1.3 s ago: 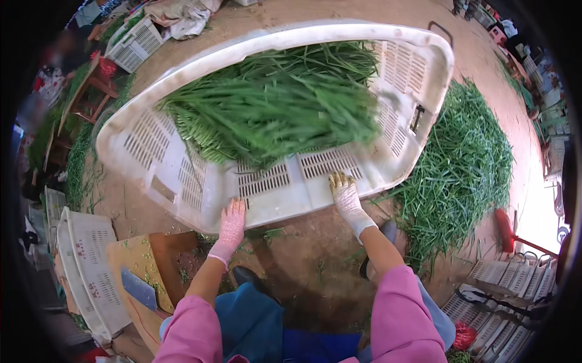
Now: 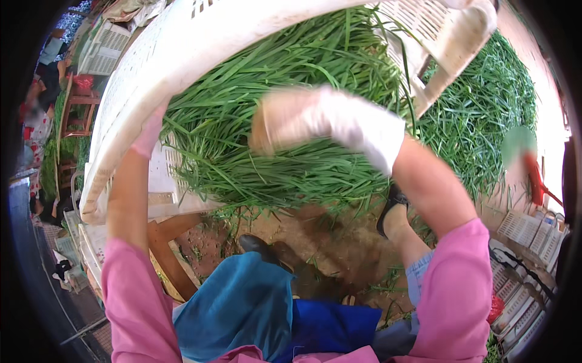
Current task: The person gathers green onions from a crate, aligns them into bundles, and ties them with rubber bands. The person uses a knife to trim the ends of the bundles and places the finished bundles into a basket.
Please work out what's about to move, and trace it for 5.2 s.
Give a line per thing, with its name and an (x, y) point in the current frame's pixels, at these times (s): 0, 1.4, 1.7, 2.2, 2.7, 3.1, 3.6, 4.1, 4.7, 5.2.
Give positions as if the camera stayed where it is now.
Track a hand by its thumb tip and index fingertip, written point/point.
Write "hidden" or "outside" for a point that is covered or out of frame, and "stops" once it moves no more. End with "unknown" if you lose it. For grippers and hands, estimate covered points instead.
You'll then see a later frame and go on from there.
white plastic crate: (273, 77) (224, 122) stops
bunch of green onions: hidden (267, 154) (253, 167) (264, 182) (271, 189) (303, 210) (326, 204) (382, 275) (317, 274) (309, 317)
left hand: (189, 62)/(187, 59) (214, 165)/(197, 163) (253, 221)/(232, 203) (207, 175)/(204, 171) (273, 233)/(257, 225) (243, 201)/(256, 219) (286, 222)/(294, 206) (260, 195)/(267, 195) (259, 279)/(302, 252) (289, 316)/(301, 293)
right hand: (265, 144)/(263, 143) (245, 201)/(249, 198) (252, 199)/(241, 200) (264, 211)/(251, 213) (284, 225)/(267, 223) (322, 231)/(301, 228) (340, 237)/(315, 233) (395, 319)/(348, 305) (333, 315)/(327, 293) (309, 362)/(323, 311)

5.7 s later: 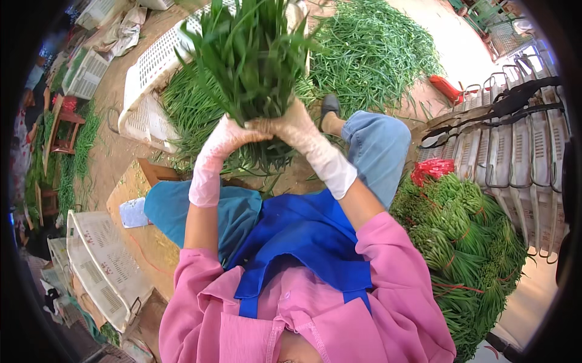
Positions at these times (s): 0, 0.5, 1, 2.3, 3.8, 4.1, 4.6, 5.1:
bunch of green onions: (255, 82) (265, 148) (250, 125) (232, 128) (175, 193) (174, 190) (183, 198) (189, 207)
handful of loose green leaves: hidden hidden hidden hidden (232, 139) (302, 106) (330, 109) (322, 112)
left hand: (268, 139)/(265, 115) (280, 173)/(269, 162) (263, 125)/(263, 118) (243, 126)/(243, 121) (154, 199)/(143, 187) (144, 205)/(134, 197) (153, 234)/(139, 228) (142, 251)/(137, 248)
right hand: (249, 127)/(259, 90) (273, 135)/(272, 121) (251, 151)/(270, 108) (248, 172)/(264, 120) (254, 134)/(251, 128) (290, 117)/(286, 115) (302, 118)/(295, 109) (308, 112)/(296, 108)

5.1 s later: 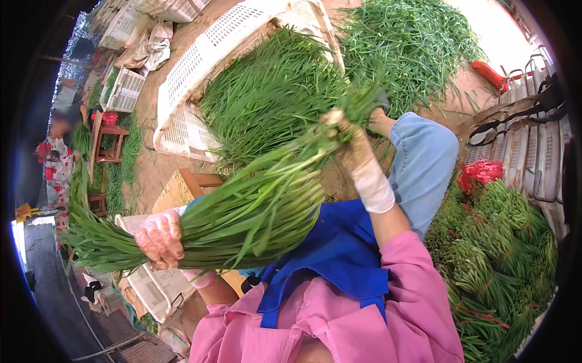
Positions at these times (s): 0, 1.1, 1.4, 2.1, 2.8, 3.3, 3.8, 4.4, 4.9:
bunch of green onions: (209, 227) (211, 206) (207, 215) (205, 211) (207, 208) (206, 214) (210, 214) (217, 212) (212, 213)
handful of loose green leaves: (347, 118) (287, 130) (278, 138) (279, 183) (424, 36) hidden hidden hidden hidden
left hand: (166, 266)/(162, 263) (154, 223)/(157, 215) (150, 234)/(153, 225) (159, 239)/(164, 225) (171, 229)/(171, 219) (169, 232)/(172, 223) (169, 234)/(174, 222) (174, 227)/(175, 224) (168, 227)/(170, 226)
right hand: (331, 119)/(319, 115) (274, 163)/(271, 157) (281, 158)/(279, 153) (267, 204)/(263, 195) (355, 81)/(354, 53) (270, 212)/(262, 210) (258, 203)/(251, 200) (251, 197)/(248, 195) (239, 196)/(235, 189)

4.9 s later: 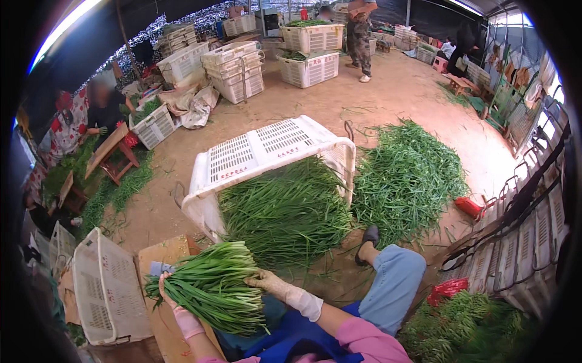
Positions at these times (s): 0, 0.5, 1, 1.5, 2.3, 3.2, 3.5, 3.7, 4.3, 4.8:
right hand: (250, 281)/(245, 274) (255, 302)/(251, 303) (345, 247)/(346, 235) (260, 291)/(254, 286) (253, 300)/(251, 298) (258, 299)/(258, 289) (274, 301)/(272, 301) (269, 296)/(267, 289) (290, 290)/(289, 293) (259, 276)/(259, 268)

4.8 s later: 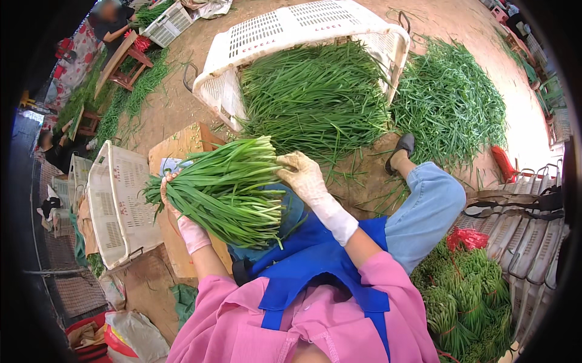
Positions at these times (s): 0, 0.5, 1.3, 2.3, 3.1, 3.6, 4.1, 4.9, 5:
bunch of green onions: (223, 191) (224, 188) (221, 184) (221, 184) (222, 181) (216, 175) (204, 124) (206, 205) (211, 216)
left hand: (165, 180)/(169, 179) (166, 183)/(169, 178) (168, 184)/(174, 175) (165, 184)/(171, 176) (164, 180)/(173, 167) (158, 161)/(168, 154) (141, 97)/(147, 93) (164, 240)/(161, 229) (166, 256)/(167, 249)
right hand: (279, 169)/(280, 160) (282, 189)/(281, 184) (306, 163)/(300, 155) (297, 171)/(295, 170) (294, 173)/(292, 168) (293, 212)/(288, 191) (332, 197)/(330, 201) (297, 191)/(304, 147) (340, 164)/(343, 143)

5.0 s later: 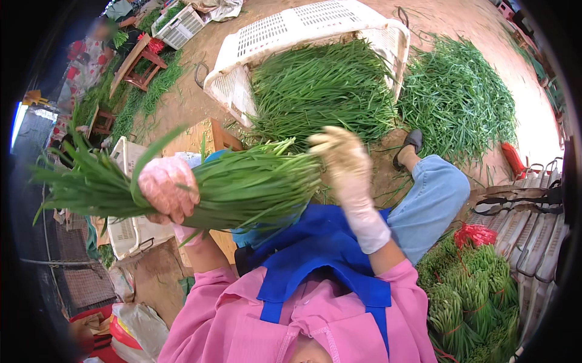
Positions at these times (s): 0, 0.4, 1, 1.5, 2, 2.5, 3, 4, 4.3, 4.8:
bunch of green onions: (209, 189) (216, 238) (233, 204) (216, 189) (222, 182) (222, 179) (229, 179) (245, 126) (223, 147) (216, 146)
left hand: (166, 223)/(167, 216) (180, 277)/(189, 279) (149, 198)/(150, 191) (161, 187)/(164, 183) (165, 190)/(170, 183) (168, 189)/(174, 181) (167, 191)/(171, 185) (237, 96)/(246, 79) (178, 108)/(185, 105) (165, 131)/(169, 127)
right hand: (335, 148)/(338, 129) (351, 157)/(352, 131) (305, 205)/(295, 210) (317, 164)/(322, 148) (363, 175)/(364, 171) (256, 195)/(258, 185) (385, 143)/(390, 138) (247, 155)/(247, 124) (297, 180)/(288, 162) (314, 151)/(316, 151)

